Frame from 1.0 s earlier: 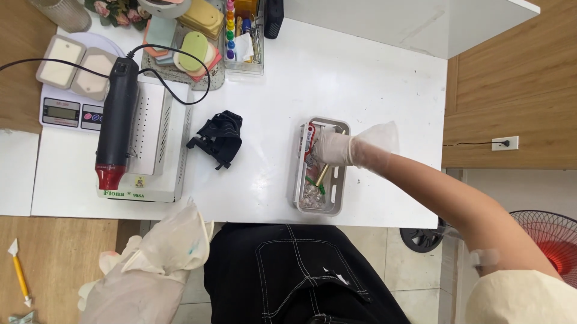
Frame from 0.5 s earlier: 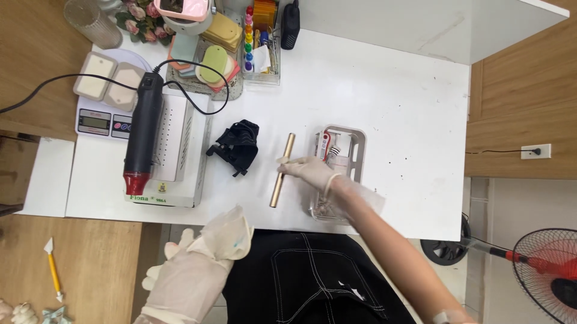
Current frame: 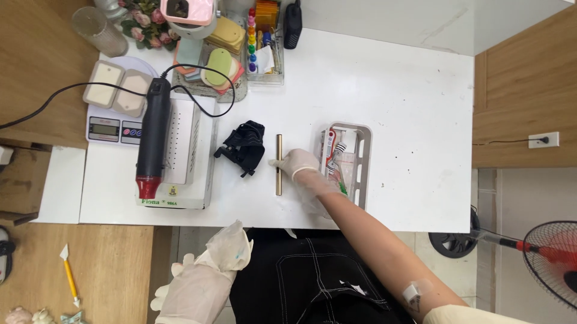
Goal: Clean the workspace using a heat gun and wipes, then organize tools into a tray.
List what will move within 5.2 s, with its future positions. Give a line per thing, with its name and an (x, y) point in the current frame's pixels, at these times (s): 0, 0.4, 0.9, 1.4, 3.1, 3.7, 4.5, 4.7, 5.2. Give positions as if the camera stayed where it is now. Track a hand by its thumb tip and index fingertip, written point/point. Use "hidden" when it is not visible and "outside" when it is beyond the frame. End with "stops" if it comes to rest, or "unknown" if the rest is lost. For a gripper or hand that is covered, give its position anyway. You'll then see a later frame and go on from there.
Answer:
clear spoon with green ribbon: (339, 176) (344, 184) (350, 173) (326, 175) (291, 164) stops
translucent plastic scraper sheet: hidden hidden (337, 191) (337, 191) (344, 185) (275, 200) (269, 203) stops
red digital thermometer: (328, 155) (328, 155) (328, 155) (328, 155) (328, 155) (328, 155) (326, 164) (336, 166) (336, 168)
left hand: (239, 265)/(196, 267) (242, 254)/(208, 248) (252, 286)/(242, 267) (241, 292)/(217, 267) (244, 277)/(229, 298) (228, 278)/(228, 304) (229, 272)/(225, 291) (234, 265)/(231, 283) (233, 264)/(233, 277)
right hand: (267, 164)/(287, 164) (340, 167)/(344, 172) (352, 165)/(356, 165) (319, 163)/(316, 165) (348, 180)/(351, 183) (281, 191)/(285, 193) (322, 163)/(340, 167) (327, 162)/(338, 172) (327, 172)/(326, 182)

